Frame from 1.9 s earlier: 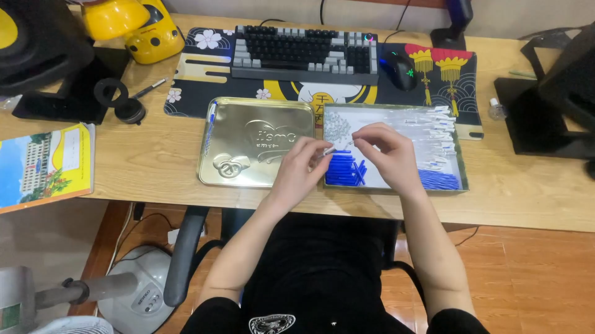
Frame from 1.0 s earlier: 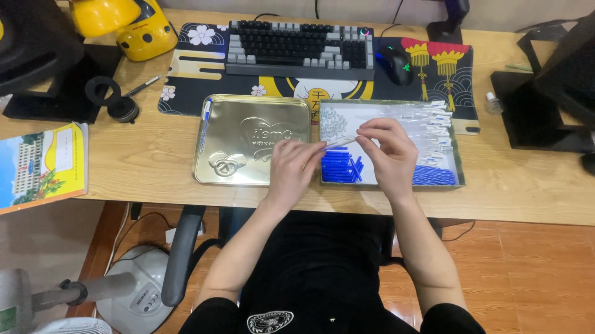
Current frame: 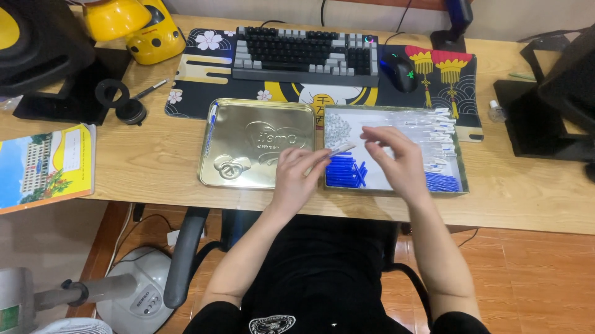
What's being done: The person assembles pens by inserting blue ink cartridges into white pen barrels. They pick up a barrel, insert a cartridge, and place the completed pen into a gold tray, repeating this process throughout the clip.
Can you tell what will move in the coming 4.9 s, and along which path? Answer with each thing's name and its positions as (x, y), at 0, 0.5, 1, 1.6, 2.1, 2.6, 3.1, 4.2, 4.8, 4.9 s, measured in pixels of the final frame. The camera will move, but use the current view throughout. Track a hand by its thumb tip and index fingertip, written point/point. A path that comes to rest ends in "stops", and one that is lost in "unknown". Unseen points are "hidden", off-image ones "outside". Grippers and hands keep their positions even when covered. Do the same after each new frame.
clear pen barrel with white clip: (330, 154) (319, 149) (316, 150) (325, 154) (327, 157) (321, 157) (324, 158) (333, 166) stops
thin blue ink cartridge: hidden hidden (432, 152) (406, 118) (379, 130) (319, 158) hidden hidden hidden hidden
short blue pen plunger: hidden hidden hidden hidden hidden hidden (366, 172) (359, 164) (350, 159) (372, 150)
left hand: (326, 162)/(329, 151) (316, 162)/(316, 151) (312, 157)/(313, 147) (320, 161)/(324, 152) (323, 165)/(326, 154) (320, 166)/(322, 156) (323, 167)/(325, 156) (337, 173)/(340, 163) (335, 173)/(336, 164) (333, 174)/(333, 164)
right hand: (365, 143)/(363, 130) (419, 179)/(416, 179) (429, 147)/(429, 124) (389, 137)/(390, 124) (354, 143)/(355, 136) (368, 170)/(363, 164) (370, 171)/(366, 168) (367, 162)/(361, 155) (348, 164)/(348, 156) (373, 151)/(374, 144)

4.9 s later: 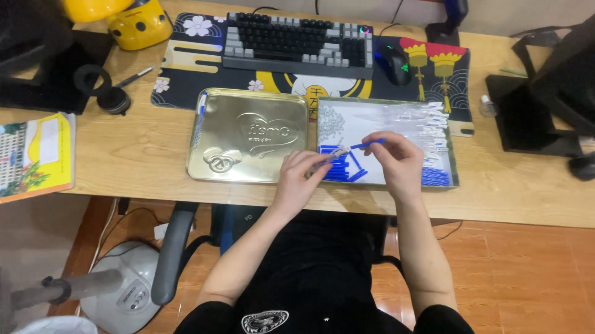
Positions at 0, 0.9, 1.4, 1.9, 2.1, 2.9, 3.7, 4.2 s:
clear pen barrel with white clip: (328, 159) (335, 158) (320, 151) (318, 155) stops
short blue pen plunger: (369, 143) (373, 152) (356, 141) (346, 153) hidden hidden hidden hidden
left hand: (328, 167)/(329, 157) (327, 163)/(334, 154) (317, 158)/(320, 148) (308, 163)/(321, 151) (301, 167)/(317, 152) (297, 164)/(313, 146) (298, 166)/(317, 153) (299, 166)/(317, 154)
right hand: (369, 144)/(370, 136) (367, 155)/(366, 148) (375, 152)/(365, 137) (363, 163)/(348, 152) (373, 157)/(360, 146) (355, 163)/(342, 148) stops

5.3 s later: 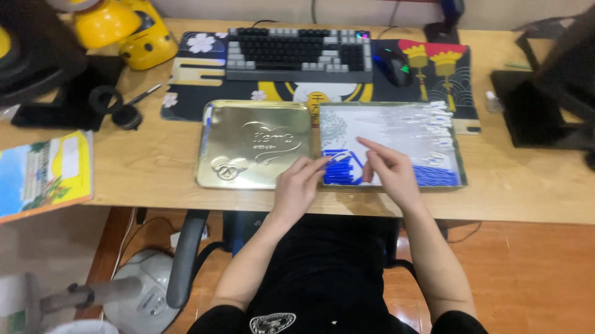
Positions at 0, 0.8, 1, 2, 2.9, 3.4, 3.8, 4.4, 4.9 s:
clear pen barrel with white clip: (327, 162) (209, 132) (211, 124) (216, 134) stops
clear pen barrel with white clip: hidden hidden hidden hidden hidden hidden (313, 177) (291, 141) (298, 143)
left hand: (322, 172)/(330, 160) (218, 135)/(216, 129) (213, 131)/(215, 130) (265, 146)/(267, 145) (267, 147)/(267, 146) (265, 145)/(265, 143) (325, 149)/(334, 162) (301, 140)/(300, 133) (306, 144)/(303, 137)
right hand: (369, 155)/(358, 139) (371, 148)/(367, 142) (372, 149)/(370, 138) (347, 138)/(340, 132) (399, 132)/(398, 124) (393, 126)/(396, 120) (315, 181)/(309, 177) (364, 137)/(357, 130) (348, 138)/(345, 122)

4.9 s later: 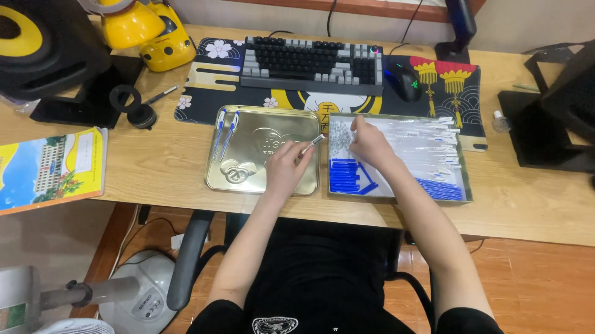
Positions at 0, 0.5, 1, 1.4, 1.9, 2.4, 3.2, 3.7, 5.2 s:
clear pen barrel with white clip: (306, 149) (314, 148) (323, 157) (320, 156) (323, 155) (317, 156) (320, 160) stops
thin blue ink cartridge: hidden hidden hidden hidden hidden (405, 154) (377, 133) (365, 139) hidden
left hand: (313, 151)/(311, 144) (315, 155)/(317, 141) (324, 163)/(326, 151) (322, 162)/(324, 150) (326, 162)/(327, 149) (322, 163)/(321, 149) (322, 163)/(321, 157) stops
right hand: (354, 147)/(352, 132) (358, 136)/(354, 129) (347, 144)/(341, 142) (366, 154)/(363, 151) (429, 186)/(429, 185) (403, 161)/(399, 153) (367, 141)/(368, 130) (351, 146)/(351, 139) (357, 160)/(351, 159)

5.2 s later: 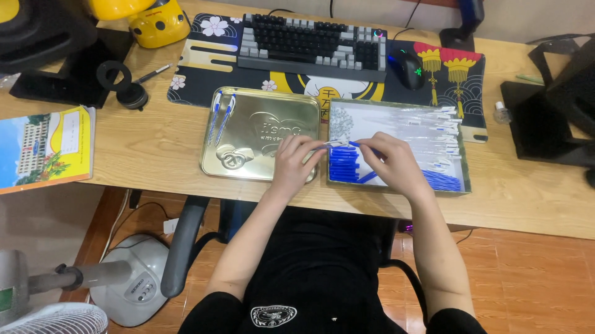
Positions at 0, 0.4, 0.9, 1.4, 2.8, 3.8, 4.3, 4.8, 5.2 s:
short blue pen plunger: (356, 144) (371, 135) (360, 138) (354, 144) hidden (351, 141) (348, 138) (346, 136) (342, 133)
right hand: (361, 146)/(355, 145) (367, 136)/(366, 130) (359, 140)/(357, 133) (348, 148)/(346, 140) (369, 150)/(363, 128) (354, 164)/(345, 145) (361, 159)/(350, 140) (364, 157)/(356, 137) (360, 161)/(349, 144)

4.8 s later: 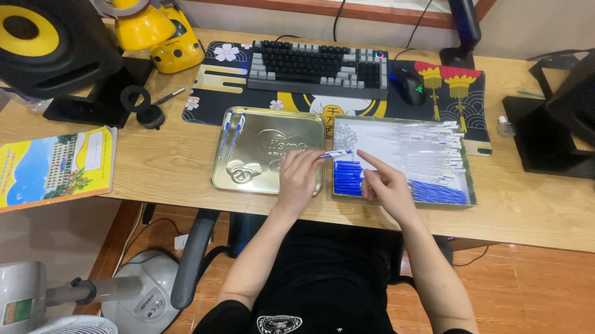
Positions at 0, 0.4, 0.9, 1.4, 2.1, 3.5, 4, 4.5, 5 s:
clear pen barrel with white clip: (326, 155) (325, 160) (314, 152) (239, 131) (237, 130) (237, 136) stops
clear pen barrel with white clip: hidden hidden hidden hidden hidden (303, 141) (306, 142) (324, 158) (342, 173)
short blue pen plunger: (349, 151) (344, 148) (338, 145) hidden hidden hidden hidden hidden hidden
left hand: (322, 159)/(324, 153) (325, 163)/(325, 150) (313, 155)/(315, 148) (251, 139)/(250, 136) (251, 140)/(241, 136) (307, 143)/(312, 140) (311, 144)/(315, 142) (325, 160)/(329, 152) (346, 177)/(350, 167)
right hand: (366, 172)/(358, 152) (362, 175)/(351, 159) (376, 167)/(365, 155) (376, 160)/(365, 153) (407, 144)/(402, 138) (348, 155)/(342, 141) (352, 149)/(345, 140) (364, 135)/(362, 130) (368, 164)/(368, 157)

